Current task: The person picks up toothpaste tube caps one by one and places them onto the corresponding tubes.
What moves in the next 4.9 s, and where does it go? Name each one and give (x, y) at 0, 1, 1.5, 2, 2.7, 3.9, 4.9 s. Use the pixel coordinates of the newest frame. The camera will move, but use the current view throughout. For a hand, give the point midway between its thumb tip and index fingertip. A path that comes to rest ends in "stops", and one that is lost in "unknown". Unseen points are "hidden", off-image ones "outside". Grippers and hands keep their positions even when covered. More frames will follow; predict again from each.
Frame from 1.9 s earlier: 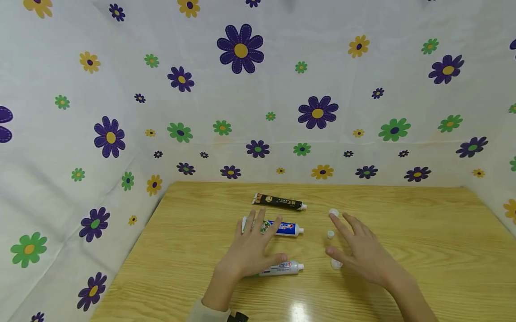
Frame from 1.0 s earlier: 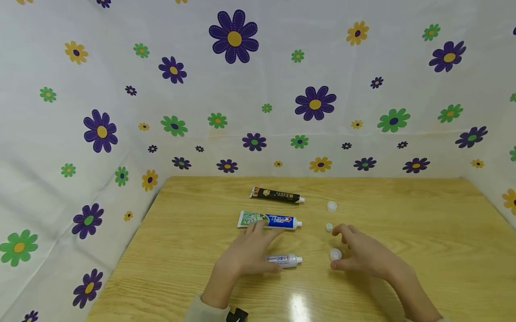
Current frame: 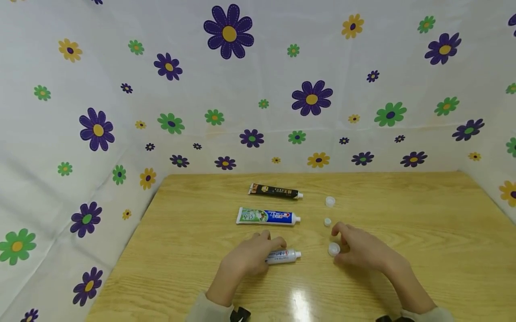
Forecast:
white toothpaste tube: (274, 258) (276, 257) (276, 256) (275, 255) (275, 250) (279, 240) (285, 244)
large white toothpaste cap: (334, 249) (333, 250) (334, 242) (333, 241) (331, 235) (326, 230) (316, 239)
left hand: (268, 251) (269, 251) (271, 250) (270, 248) (271, 244) (277, 233) (284, 238)
right hand: (319, 242) (317, 247) (318, 239) (317, 238) (315, 233) (307, 228) (298, 238)

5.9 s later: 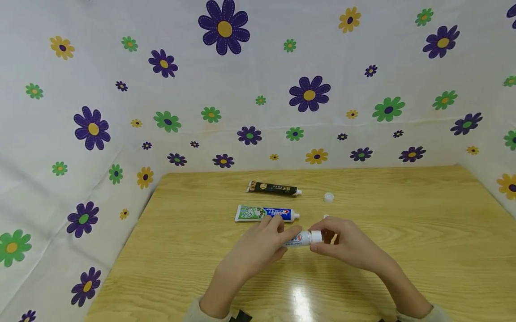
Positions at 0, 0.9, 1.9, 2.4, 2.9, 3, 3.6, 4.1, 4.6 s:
right hand: (298, 236) (300, 231) (303, 229) (301, 220) (303, 231) stops

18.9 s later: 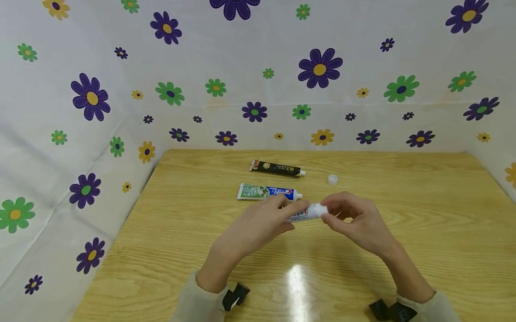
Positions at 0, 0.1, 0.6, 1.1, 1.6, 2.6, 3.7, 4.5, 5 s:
white toothpaste tube: (293, 216) (292, 215) (291, 214) (292, 211) (289, 213) (289, 214) (288, 220) (288, 226) (288, 227)
large white toothpaste cap: (322, 210) (322, 210) (319, 207) (321, 204) (317, 207) (317, 212) (317, 219) (317, 225) (319, 226)
right hand: (310, 208) (310, 208) (307, 204) (308, 203) (306, 205) (305, 210) (304, 215) (306, 221) (307, 222)

